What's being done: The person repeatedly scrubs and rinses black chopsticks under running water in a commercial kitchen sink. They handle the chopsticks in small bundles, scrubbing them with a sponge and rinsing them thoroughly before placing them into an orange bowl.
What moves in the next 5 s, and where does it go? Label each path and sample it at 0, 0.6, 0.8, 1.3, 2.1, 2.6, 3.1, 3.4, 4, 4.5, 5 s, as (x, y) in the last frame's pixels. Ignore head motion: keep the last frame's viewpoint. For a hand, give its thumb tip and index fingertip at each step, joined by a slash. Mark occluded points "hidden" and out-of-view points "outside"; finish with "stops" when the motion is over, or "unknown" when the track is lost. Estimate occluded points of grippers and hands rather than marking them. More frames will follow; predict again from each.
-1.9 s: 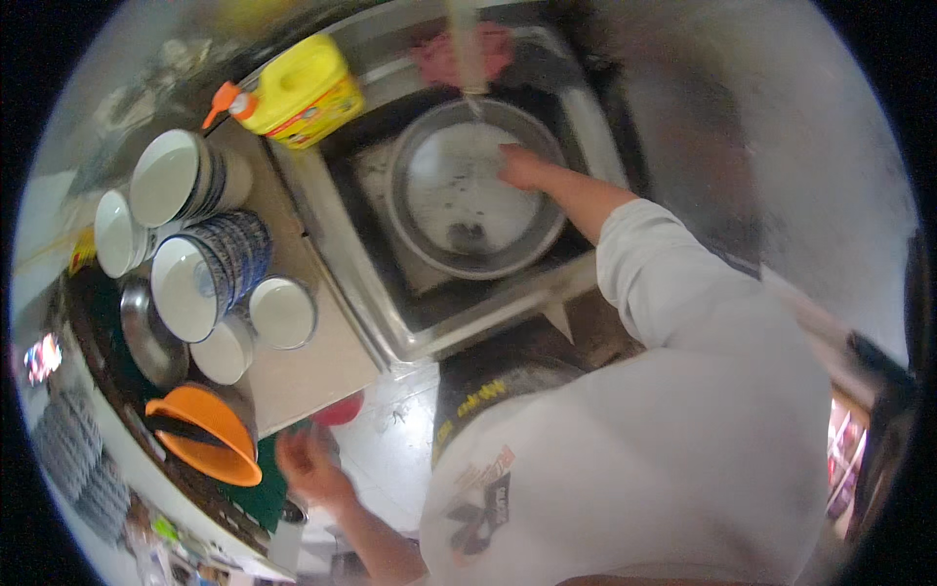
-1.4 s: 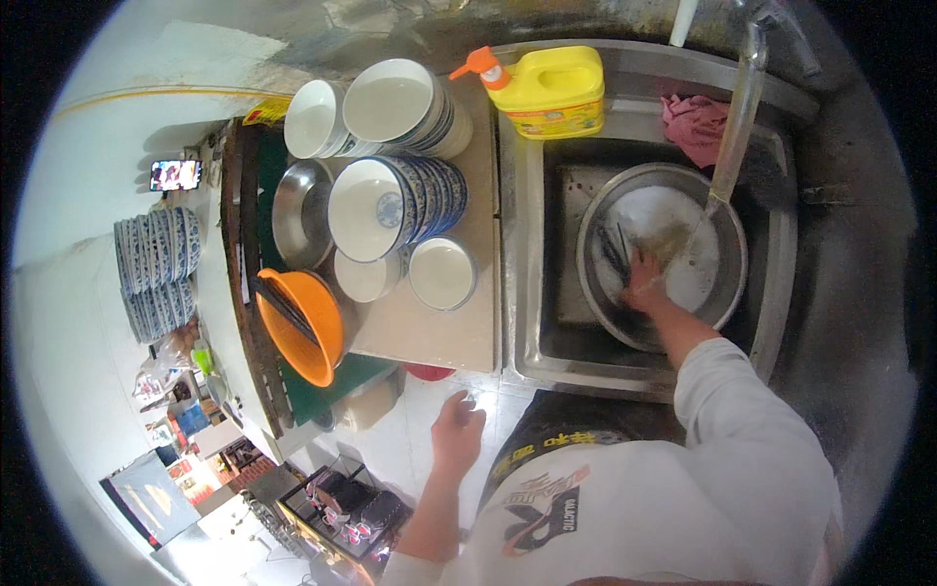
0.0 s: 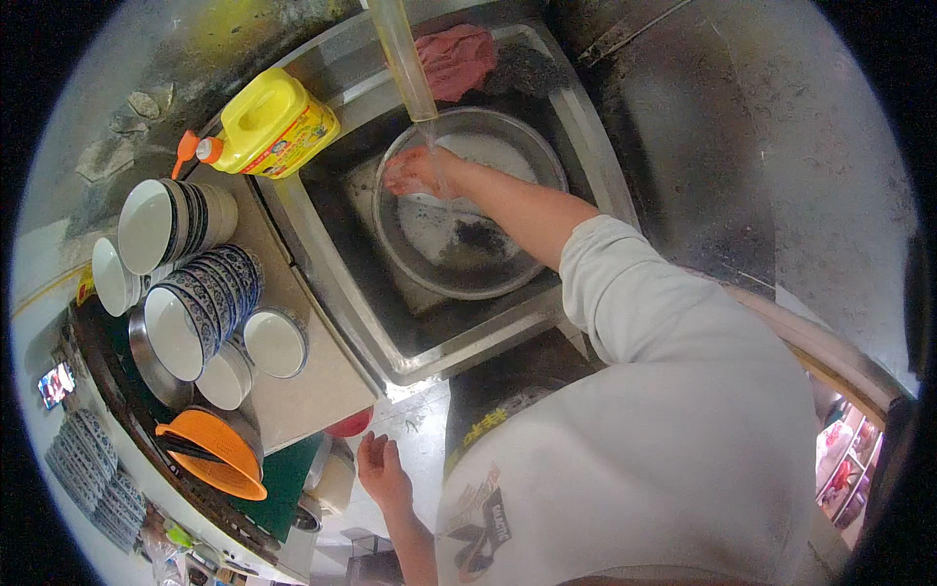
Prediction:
bundle of black chopsticks: hidden hidden (455, 224) (460, 217) (473, 223) (490, 194) (494, 195) (488, 188) (463, 198) (483, 192) (500, 190)
left hand: (388, 443)/(371, 431) (394, 450)/(379, 440) (398, 441)/(382, 431) (405, 428)/(388, 420) (450, 187)/(449, 195) (452, 152)/(454, 157) (433, 146)/(431, 147) (455, 146)/(464, 150) (420, 170)/(422, 168) (439, 149)/(427, 148) (448, 135)/(445, 135)
right hand: (392, 163)/(386, 168) (453, 235)/(451, 195) (469, 241)/(457, 213) (470, 229)/(465, 210) (473, 235)/(464, 211) (549, 186)/(533, 201) (537, 181)/(531, 194) (544, 179)/(530, 196) (515, 182)/(507, 198) (521, 186)/(513, 202) (545, 182)/(532, 197)

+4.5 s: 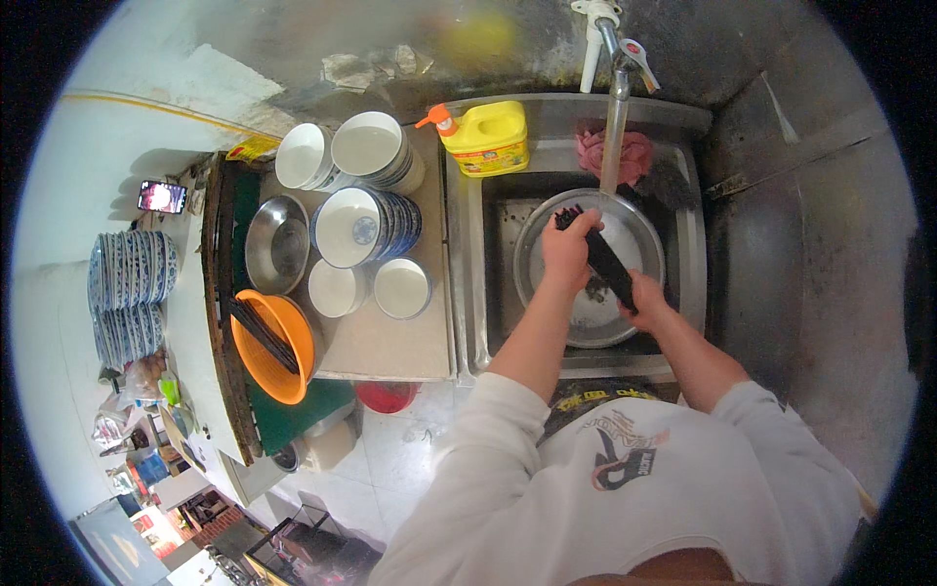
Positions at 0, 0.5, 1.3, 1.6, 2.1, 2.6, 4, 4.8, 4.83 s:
bundle of black chopsticks: (602, 259) (613, 263) (623, 264) (629, 266) (622, 269) (620, 266) (637, 262) stops
left hand: (588, 216)/(580, 212) (596, 209)/(593, 208) (602, 209)/(599, 212) (609, 218)/(604, 217) (602, 222)/(600, 221) (597, 218)/(594, 213) (610, 220)/(610, 217) stops
right hand: (627, 268)/(617, 278) (645, 271)/(632, 279) (654, 272)/(641, 283) (656, 279)/(646, 287) (655, 273)/(643, 285) (659, 272)/(646, 282) stops

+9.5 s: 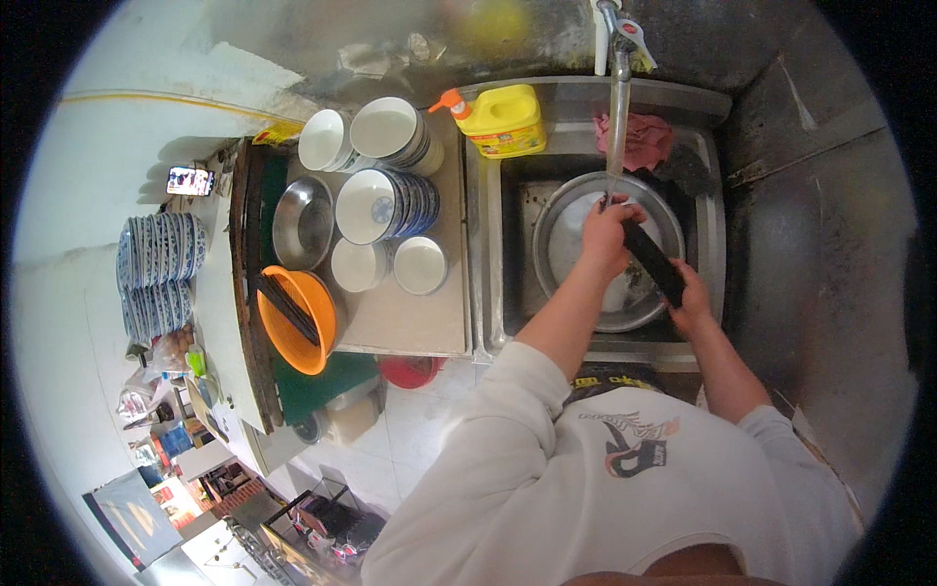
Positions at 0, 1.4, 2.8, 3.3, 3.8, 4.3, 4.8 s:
right hand: (682, 260)/(667, 264) (667, 262)/(654, 269) (673, 259)/(660, 265) (658, 264)/(646, 274) (660, 264)/(647, 273) (665, 266)/(651, 275) (690, 251)/(675, 259)

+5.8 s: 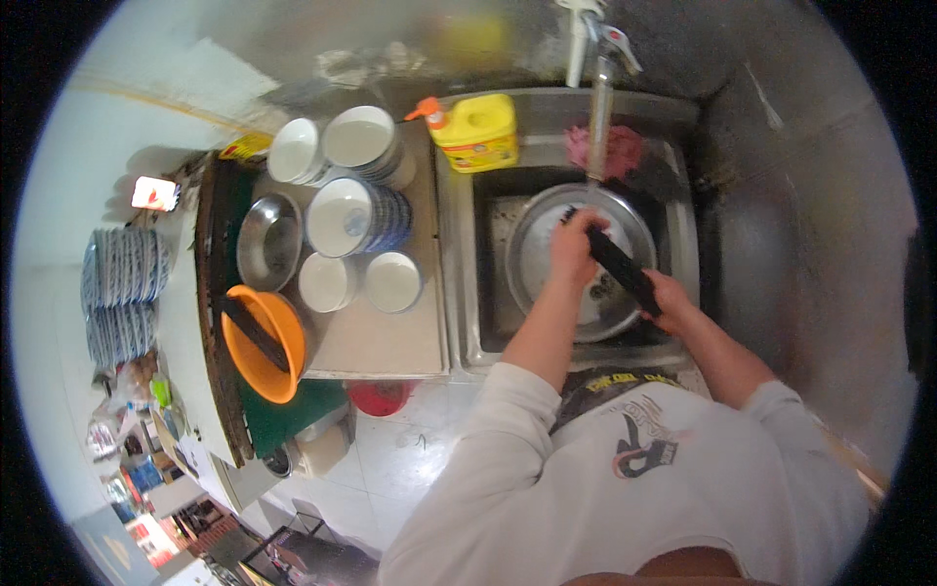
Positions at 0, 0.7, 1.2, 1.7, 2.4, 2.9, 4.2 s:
bundle of black chopsticks: (613, 262) (587, 248) (514, 229) (517, 222) (577, 252) (573, 264) (586, 288)
left hand: (581, 209)/(588, 214) (570, 216)/(578, 219) (468, 205)/(466, 198) (484, 193)/(481, 179) (575, 226)/(569, 232) (559, 250)/(572, 246) (565, 283)/(578, 272)
right hand: (645, 265)/(632, 277) (626, 251)/(616, 265) (583, 232)/(570, 242) (580, 218)/(555, 220) (565, 263)/(560, 253) (581, 263)/(572, 260) (597, 273)/(590, 278)

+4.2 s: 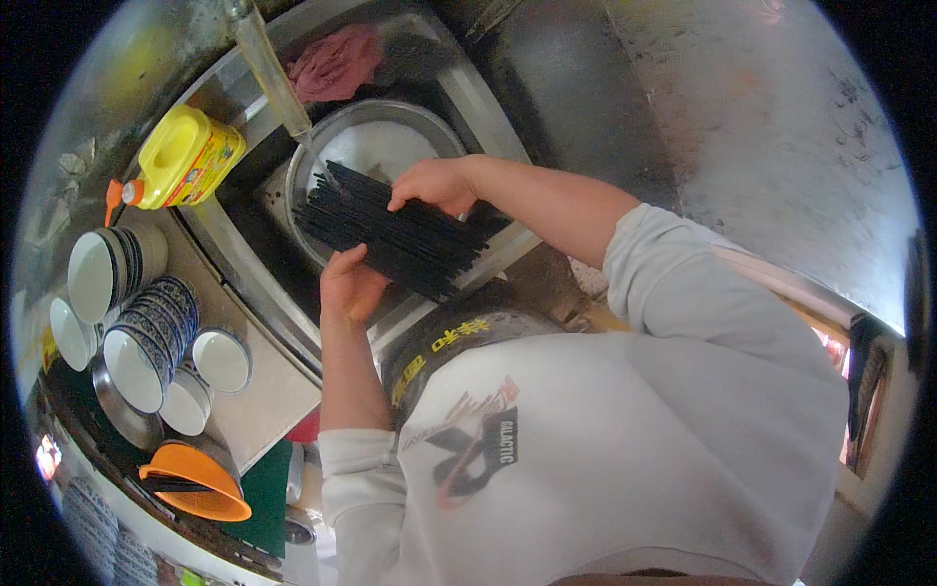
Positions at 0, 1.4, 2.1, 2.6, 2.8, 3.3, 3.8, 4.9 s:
bundle of black chopsticks: (389, 231) (311, 215) (377, 261) (399, 210) (393, 182) (320, 207) (339, 246) (367, 202)
left hand: (362, 245)/(371, 219) (228, 227)/(280, 193) (299, 266)/(350, 237) (318, 201)/(378, 181) (306, 168)/(369, 146) (235, 208)/(294, 176) (258, 255)/(311, 221) (355, 172)/(364, 173)
right hand: (390, 209)/(387, 217) (306, 179)/(303, 201) (375, 231)/(372, 247) (403, 178)/(395, 196) (401, 148)/(392, 165) (326, 172)/(318, 193) (338, 217)/(332, 237) (402, 219)/(380, 195)

